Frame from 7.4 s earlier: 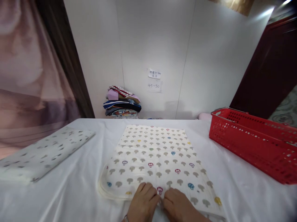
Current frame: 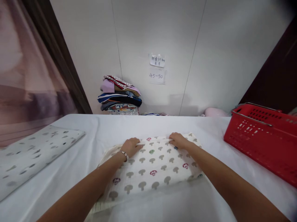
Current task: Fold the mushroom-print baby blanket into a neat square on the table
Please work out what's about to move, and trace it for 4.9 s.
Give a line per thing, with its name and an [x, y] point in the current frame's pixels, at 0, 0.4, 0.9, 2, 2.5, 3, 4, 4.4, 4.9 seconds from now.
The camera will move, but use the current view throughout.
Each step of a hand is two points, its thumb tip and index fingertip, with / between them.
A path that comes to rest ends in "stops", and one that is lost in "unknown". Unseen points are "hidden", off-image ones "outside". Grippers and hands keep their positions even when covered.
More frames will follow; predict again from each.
mushroom-print baby blanket: [153, 164] [152, 162] [152, 164] [168, 167] [165, 163] [169, 170] [170, 172] stops
left hand: [142, 145]/[140, 145] [141, 143]/[139, 144] [122, 145]/[120, 146] [130, 190]/[130, 172] unknown
right hand: [170, 141]/[169, 141] [170, 138]/[168, 138] [198, 147]/[202, 143] [206, 153]/[205, 146] [217, 148]/[217, 147] [217, 153]/[216, 143] [193, 138]/[187, 136] [194, 138]/[190, 138] [194, 140]/[189, 137]

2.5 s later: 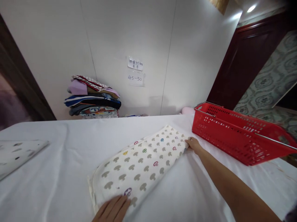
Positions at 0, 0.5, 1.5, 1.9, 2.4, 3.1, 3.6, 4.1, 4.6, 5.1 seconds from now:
mushroom-print baby blanket: [146, 160] [150, 165] [150, 166] [150, 166] [150, 166] [147, 165] [148, 165] [147, 164] [146, 163] [143, 164]
right hand: [186, 139]/[187, 138] [187, 143]/[186, 135] [169, 134]/[165, 133] [170, 134]/[167, 134] [170, 136]/[166, 134] [166, 131]/[165, 133] [168, 130]/[167, 126] unknown

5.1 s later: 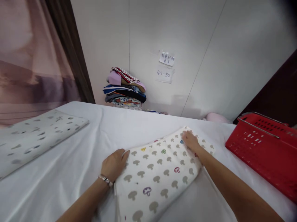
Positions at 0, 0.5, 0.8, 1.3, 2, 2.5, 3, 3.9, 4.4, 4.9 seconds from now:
mushroom-print baby blanket: [163, 165] [166, 166] [166, 170] [165, 167] [165, 168] [164, 165] [173, 175] [171, 182] [170, 182] [168, 181]
left hand: [128, 152]/[125, 158] [128, 151]/[125, 157] [126, 152]/[124, 158] [124, 155]/[123, 161] [124, 155]/[123, 161] [125, 155]/[124, 159] [133, 176]/[128, 179] [125, 180]/[130, 180] [123, 184]/[130, 181] [120, 182]/[127, 179]
right hand: [184, 136]/[184, 133] outside/[131, 218] [151, 213]/[146, 196] [161, 146]/[164, 140] [162, 148]/[163, 140] [194, 158]/[200, 150] [201, 161]/[200, 154] [124, 206]/[128, 197] [127, 205]/[128, 200] [135, 204]/[131, 209]

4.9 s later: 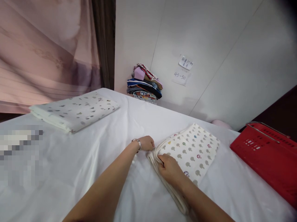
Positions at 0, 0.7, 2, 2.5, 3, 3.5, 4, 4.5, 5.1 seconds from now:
left hand: [151, 150]/[154, 151] [155, 152]/[153, 151] [154, 155]/[152, 152] [162, 150]/[154, 151] [162, 153]/[155, 149] [161, 153]/[157, 147] [166, 148]/[162, 145] [165, 149]/[161, 148] [161, 146]/[159, 146]
right hand: [163, 164]/[162, 166] [155, 162]/[157, 160] [170, 159]/[169, 160] [157, 162]/[157, 160] [177, 198]/[171, 183] [182, 190]/[180, 196] [183, 139]/[176, 135] [182, 139]/[178, 137] [179, 136]/[176, 134]

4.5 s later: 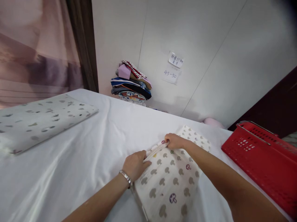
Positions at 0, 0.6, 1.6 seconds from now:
left hand: [149, 162]/[145, 162] [145, 159]/[143, 158] [147, 156]/[143, 161]
right hand: [170, 146]/[166, 144] [167, 144]/[164, 141] [181, 131]/[178, 128]

